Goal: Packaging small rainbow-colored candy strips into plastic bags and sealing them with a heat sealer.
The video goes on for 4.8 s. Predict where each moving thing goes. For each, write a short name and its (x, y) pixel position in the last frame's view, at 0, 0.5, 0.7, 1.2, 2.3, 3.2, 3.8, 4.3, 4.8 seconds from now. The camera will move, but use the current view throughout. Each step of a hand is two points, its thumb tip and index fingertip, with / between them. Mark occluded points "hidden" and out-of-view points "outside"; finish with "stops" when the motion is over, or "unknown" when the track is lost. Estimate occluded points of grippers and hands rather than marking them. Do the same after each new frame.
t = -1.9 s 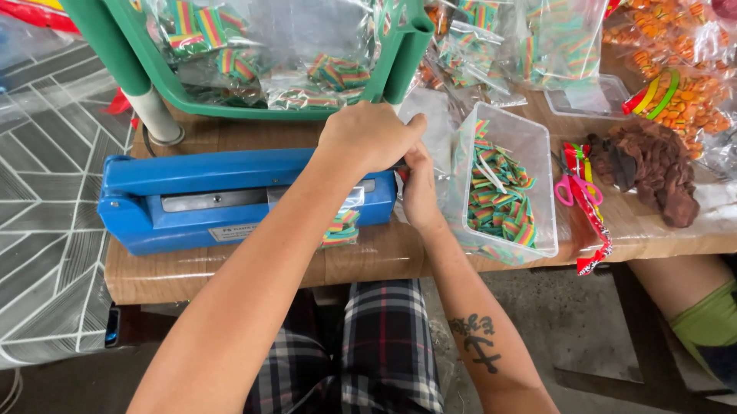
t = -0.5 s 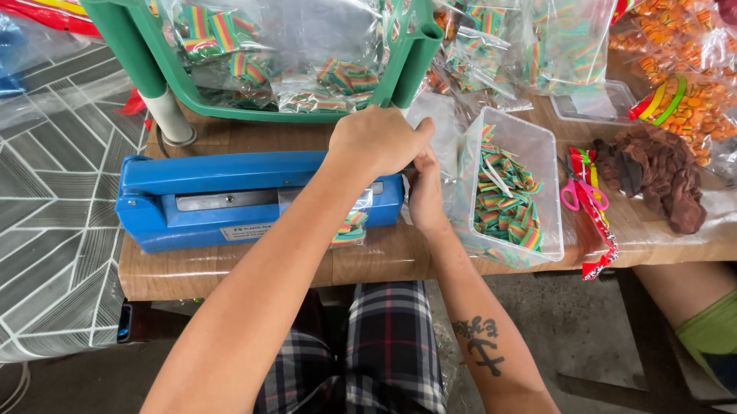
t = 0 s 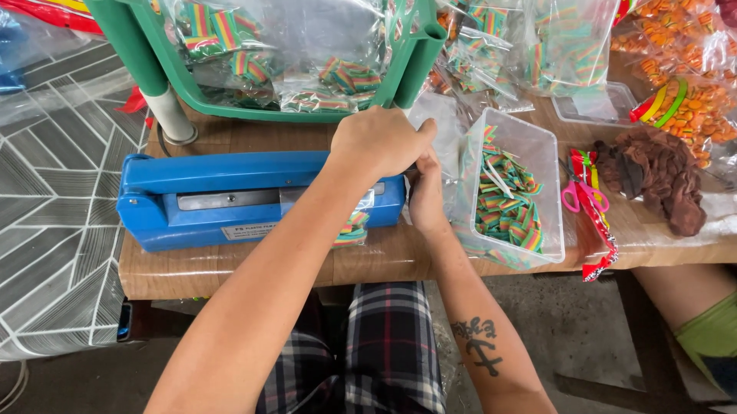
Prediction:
blue heat sealer: (261, 198) (262, 195) (262, 194) (262, 198) (261, 192) (262, 172) stops
small clear bag of rainbow candy: (352, 222) (352, 222) (352, 222) (352, 222) (352, 222) (360, 191) (336, 210) stops
left hand: (434, 129)/(397, 147) (432, 128)/(397, 146) (432, 127)/(398, 146) (434, 129)/(398, 148) (235, 366)/(237, 334) (259, 291)/(269, 272) (318, 229)/(303, 211) (313, 226)/(290, 219) (332, 232)/(309, 215)
right hand: (420, 153)/(406, 128) (422, 151)/(408, 126) (421, 151)/(407, 125) (419, 151)/(408, 125) (426, 125)/(390, 118) (253, 220)/(265, 167) (371, 178)/(367, 156) (365, 166)/(360, 164) (362, 164)/(360, 165)

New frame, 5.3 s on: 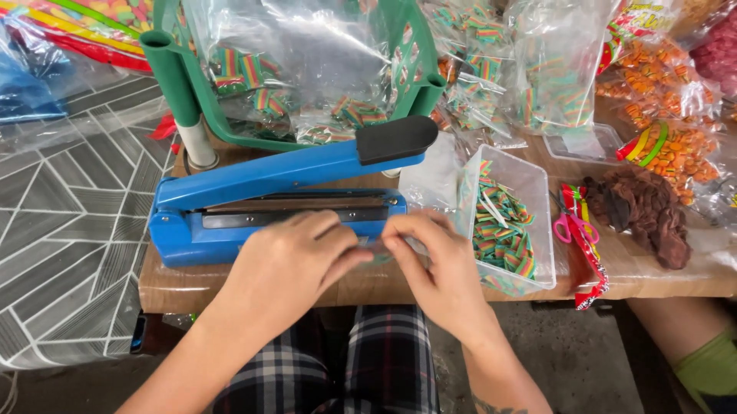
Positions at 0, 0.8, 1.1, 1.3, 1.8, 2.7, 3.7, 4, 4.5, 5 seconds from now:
small clear bag of rainbow candy: (374, 250) outside hidden hidden hidden hidden hidden hidden hidden hidden
clear plastic bag: hidden hidden hidden hidden hidden (438, 331) (414, 252) (420, 246) (438, 233) (473, 229)
small white tongs: (492, 209) (492, 209) (492, 209) (492, 209) (492, 209) (492, 209) hidden hidden (521, 180) (547, 192)
right hand: (393, 238)/(389, 238) (637, 260)/(567, 214) (524, 314)/(490, 293) (530, 296)/(495, 283) (468, 180)/(473, 133) (490, 249)/(491, 243) (510, 198)/(514, 208) (502, 192)/(509, 198) (520, 177)/(520, 181) (559, 186)/(556, 182)

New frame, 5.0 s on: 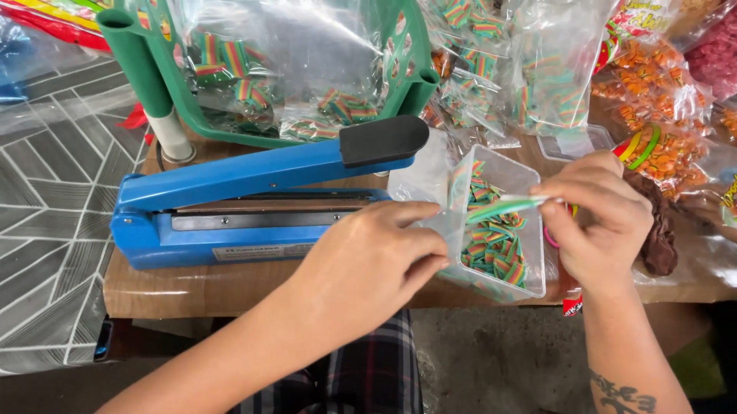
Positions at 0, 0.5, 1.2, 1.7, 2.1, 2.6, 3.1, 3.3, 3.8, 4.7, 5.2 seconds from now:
clear plastic bag: (447, 239) (418, 224) (429, 213) (439, 219) (477, 249) (468, 280) (443, 222) (433, 213) (432, 215) (434, 223) (440, 231)
small white tongs: (527, 200) (538, 168) (530, 172) (525, 175) (538, 253) (521, 266) (536, 175) (489, 190) (489, 187) (490, 182) (484, 179)
rainbow candy strips: (493, 210) (387, 244) (399, 244) (406, 244) hidden hidden hidden hidden hidden hidden hidden
rainbow candy strips: hidden hidden hidden (494, 179) (510, 269) (497, 278) (412, 246) (397, 238) (397, 242) hidden hidden
left hand: (442, 259)/(437, 264) (424, 242)/(426, 246) (420, 234)/(419, 236) (443, 243)/(438, 242) (474, 279)/(459, 282) (468, 290)/(468, 295) (450, 248)/(450, 248) (437, 236)/(437, 234) (432, 241)/(432, 239) (431, 252)/(427, 254) (437, 260)/(431, 261)
right hand: (540, 194)/(538, 190) (532, 174)/(536, 174) (490, 176)/(492, 186) (534, 176)/(535, 173) (552, 243)/(535, 234) (538, 246)/(517, 244) (532, 185)/(533, 180) (496, 200)/(493, 196) (494, 197)/(486, 192) (488, 183)/(491, 179) (487, 184)/(495, 187)

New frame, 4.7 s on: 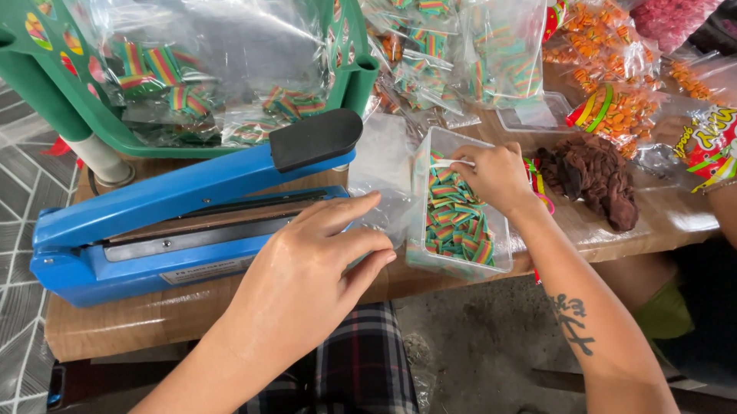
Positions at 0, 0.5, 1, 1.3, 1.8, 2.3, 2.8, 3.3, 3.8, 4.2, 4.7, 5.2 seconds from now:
clear plastic bag: (386, 221) (392, 228) (391, 223) (428, 220) (411, 234) (393, 229) (400, 217) (407, 247) (369, 272) (411, 239) (370, 249) (379, 263)
small white tongs: (453, 163) (446, 162) (480, 144) (518, 147) (477, 211) (485, 207) (491, 193) (462, 232) stops
rainbow candy strips: hidden hidden (455, 142) (482, 139) (449, 199) (435, 200) hidden hidden hidden hidden hidden hidden
left hand: (386, 251)/(382, 254) (392, 260)/(386, 261) (398, 247)/(396, 252) (425, 239)/(424, 248) (433, 237)/(433, 235) (420, 228)/(419, 224) (422, 231)/(421, 227) (381, 231)/(390, 232) (377, 250)/(381, 253) (385, 331)/(322, 182) (336, 314)/(346, 251) (305, 289)/(310, 274)
right hand: (452, 164)/(455, 160) (451, 165)/(460, 167) (489, 147)/(488, 146) (533, 149)/(522, 146) (487, 215)/(478, 210) (499, 211)/(492, 199) (509, 201)/(502, 195) (394, 305)/(384, 271) (359, 321)/(358, 290) (376, 292)/(378, 279) (443, 261)/(398, 249) (454, 268)/(405, 266)

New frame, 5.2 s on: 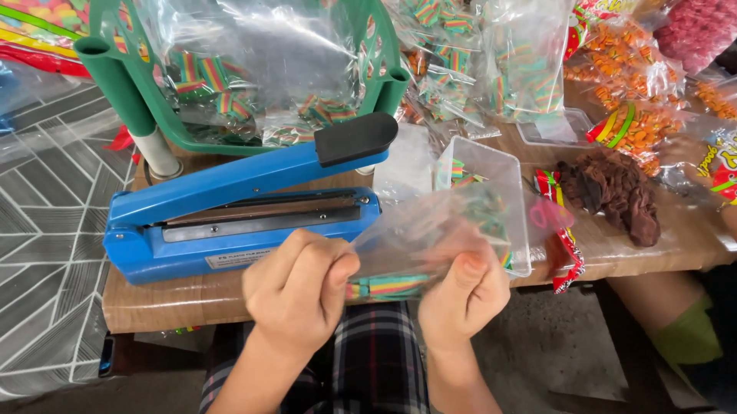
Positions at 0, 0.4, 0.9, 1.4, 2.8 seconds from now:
clear plastic bag: (409, 251) (370, 245) (343, 248) (311, 311) (317, 242)
left hand: (347, 265)/(346, 258) (316, 265)/(340, 253) (316, 266)/(314, 238) (261, 319)/(268, 310) (233, 225)/(217, 199)
right hand: (477, 257)/(430, 259) (438, 247)/(442, 239) (390, 260)/(389, 226) (364, 281)/(354, 282) (355, 224)/(352, 225)

